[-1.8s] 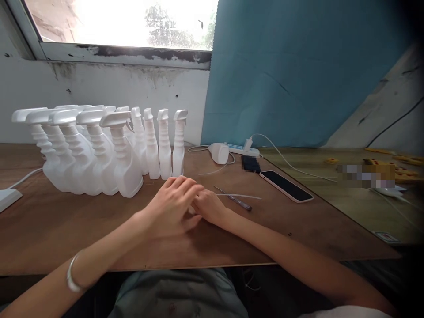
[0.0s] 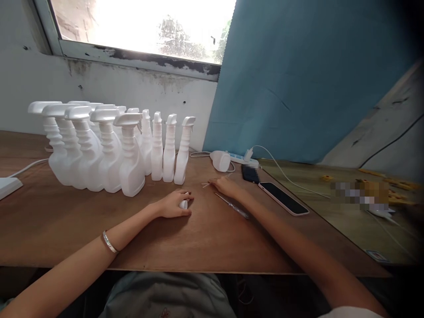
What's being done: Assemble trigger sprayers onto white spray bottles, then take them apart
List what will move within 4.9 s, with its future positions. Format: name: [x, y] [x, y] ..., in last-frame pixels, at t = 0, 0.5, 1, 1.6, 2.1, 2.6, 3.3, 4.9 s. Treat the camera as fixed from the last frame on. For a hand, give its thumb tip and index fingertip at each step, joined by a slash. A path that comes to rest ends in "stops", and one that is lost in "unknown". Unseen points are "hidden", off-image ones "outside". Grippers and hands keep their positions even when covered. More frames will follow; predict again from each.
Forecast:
white trigger sprayer head: [184, 204] [186, 216] [187, 210] [179, 188] [178, 188] [177, 193] [179, 192] [216, 188]
thin white dip tube: [192, 195] [172, 191] [194, 194] stops
thin white dip tube: [206, 185] [170, 195] [195, 193] stops
small screwdriver: [234, 207] [235, 208] [236, 209] [209, 182] [197, 199] [196, 207] [207, 190] [196, 180]
left hand: [190, 213]/[194, 199] [193, 231]/[205, 215] [192, 232]/[198, 218] [188, 193]/[181, 196] [183, 191]/[179, 194] [181, 198]/[178, 198] [183, 197]/[178, 198] [207, 196]/[213, 202]
right hand: [214, 184]/[209, 183] [182, 192]/[179, 191] [228, 215]/[232, 206] [211, 185]/[215, 179] [201, 206]/[197, 211] [197, 214]/[195, 222] [203, 191]/[210, 194] [209, 184]/[206, 190]

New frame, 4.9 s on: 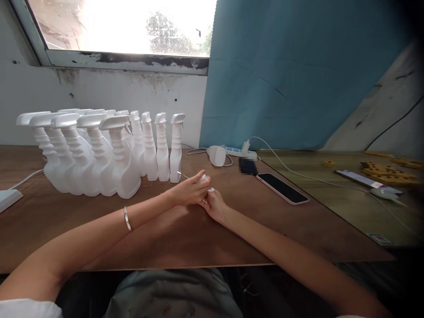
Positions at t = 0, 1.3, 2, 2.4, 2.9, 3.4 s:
white trigger sprayer head: [207, 183] hidden hidden [233, 200] stops
small screwdriver: [186, 177] [260, 163] [237, 181] [221, 193] stops
white plastic bottle: [176, 159] [176, 159] [176, 159] [176, 159] [190, 155] [195, 155]
white trigger sprayer head: [177, 119] [177, 119] [177, 119] [177, 119] [220, 120] [244, 117]
right hand: [202, 180]/[200, 186] [266, 166]/[261, 166] [222, 185]/[222, 186] [182, 156]/[189, 149] [203, 122]/[205, 127] [224, 114]/[226, 120]

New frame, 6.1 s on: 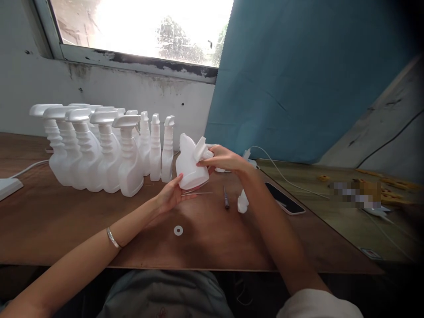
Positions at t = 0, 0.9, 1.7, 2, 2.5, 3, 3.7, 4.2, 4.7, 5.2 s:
small screwdriver: [226, 199] [226, 199] [226, 199] [226, 199] [226, 199] [226, 199] [226, 199] [222, 192] [215, 182] [186, 207]
white plastic bottle: [190, 166] [211, 160] stops
white trigger sprayer head: [201, 150] [207, 147] [210, 145] [198, 152] [175, 191] [174, 192] [166, 180] [166, 184] [166, 183] [169, 185]
thin white dip tube: hidden hidden hidden [237, 178] [220, 196] [220, 190] [197, 197] [188, 198] stops
left hand: [184, 174]/[193, 174] [192, 188]/[195, 192] [191, 189]/[193, 190] [187, 176]/[185, 176] [183, 189]/[182, 187] [186, 199]/[179, 194] [167, 170]/[171, 173] [169, 178]/[173, 178] [168, 173]/[172, 180] [174, 177]/[175, 184]
right hand: [198, 165]/[198, 161] [209, 152]/[211, 149] [210, 150]/[216, 149] [199, 161]/[205, 155] [192, 194]/[184, 191] [186, 199]/[188, 207] [176, 201]/[167, 194] [222, 198]/[220, 192] [212, 180]/[209, 171] [189, 209]/[183, 209]

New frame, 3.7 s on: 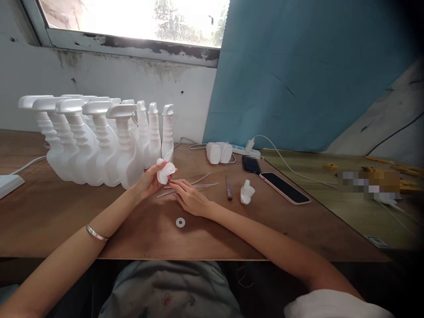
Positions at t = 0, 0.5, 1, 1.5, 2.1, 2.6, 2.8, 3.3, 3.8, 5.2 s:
small screwdriver: [229, 188] [224, 182] [218, 172] [187, 200] [196, 198] [200, 188] [201, 187] [200, 184] [200, 193] [212, 188]
white trigger sprayer head: [166, 172] [166, 177] [166, 176] [169, 178] [173, 185] [173, 185] [173, 186] [175, 184] [172, 177] [202, 177]
thin white dip tube: [199, 189] [189, 190] stops
left hand: [166, 162]/[171, 165] [170, 170]/[173, 170] [168, 166]/[172, 172] [175, 169]/[176, 176] [178, 180]/[174, 184] [179, 183]/[175, 184] [180, 182]/[177, 183] [181, 184]/[177, 182] [177, 179]/[172, 176] [200, 178]/[195, 175]
right hand: [178, 193]/[167, 186] [224, 189]/[223, 183] [214, 171]/[211, 162] [190, 202]/[184, 202] [190, 197]/[191, 200] [190, 188]/[195, 189] [191, 187]/[196, 188] [192, 183]/[187, 185] [190, 193]/[186, 193] [209, 182]/[212, 177]

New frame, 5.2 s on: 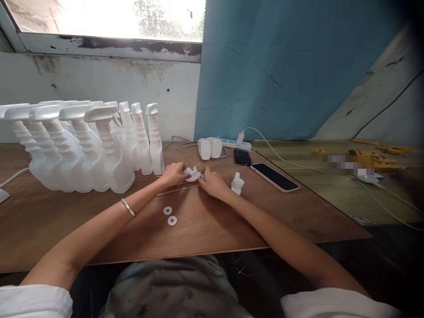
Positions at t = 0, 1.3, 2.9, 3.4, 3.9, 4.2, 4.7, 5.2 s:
white trigger sprayer head: [192, 174] [240, 180] [243, 184] [248, 179] [243, 180] stops
white plastic bottle: [156, 151] [156, 151] [156, 151] [156, 151] [156, 151] [156, 151] [156, 151] [177, 138]
white trigger sprayer with dip tube: [151, 110] [151, 110] [151, 110] [151, 110] [151, 110] [151, 110] [151, 110] [202, 89]
left hand: [190, 175]/[185, 173] [196, 168]/[194, 159] [160, 176]/[160, 173] [159, 175]/[160, 173] [159, 175]/[160, 173] [158, 174]/[158, 172] [164, 181]/[163, 175] [165, 191]/[166, 181]
right hand: [199, 179]/[202, 173] [230, 190]/[236, 166] [243, 183]/[240, 174] [244, 184]/[249, 177] [239, 185]/[242, 175] [243, 192]/[249, 168] [147, 132]/[160, 126] [188, 98]/[190, 99]

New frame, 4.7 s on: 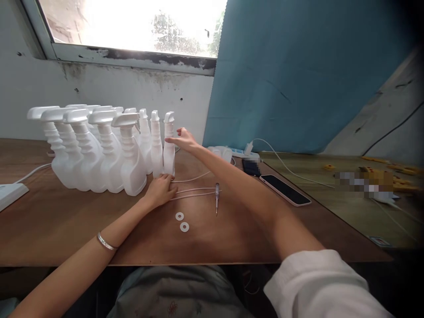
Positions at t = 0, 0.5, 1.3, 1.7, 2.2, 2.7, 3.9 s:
white plastic bottle: [169, 155] [192, 145] [197, 162] [212, 166] [184, 173] [199, 162] [207, 155]
white trigger sprayer with dip tube: [169, 117] [221, 101] [254, 131] [269, 141] [306, 154] [307, 159] [236, 161]
left hand: [177, 186]/[175, 180] [177, 196]/[178, 186] [170, 163]/[183, 166] [189, 187]/[191, 169] [172, 168]/[174, 173] [208, 164]/[194, 157] [216, 158]/[203, 151]
right hand: [164, 138]/[176, 133] [207, 109]/[209, 110] [238, 122]/[240, 131] [259, 130]/[255, 142] [309, 145]/[290, 149] [314, 152]/[294, 156] [233, 164]/[236, 169]

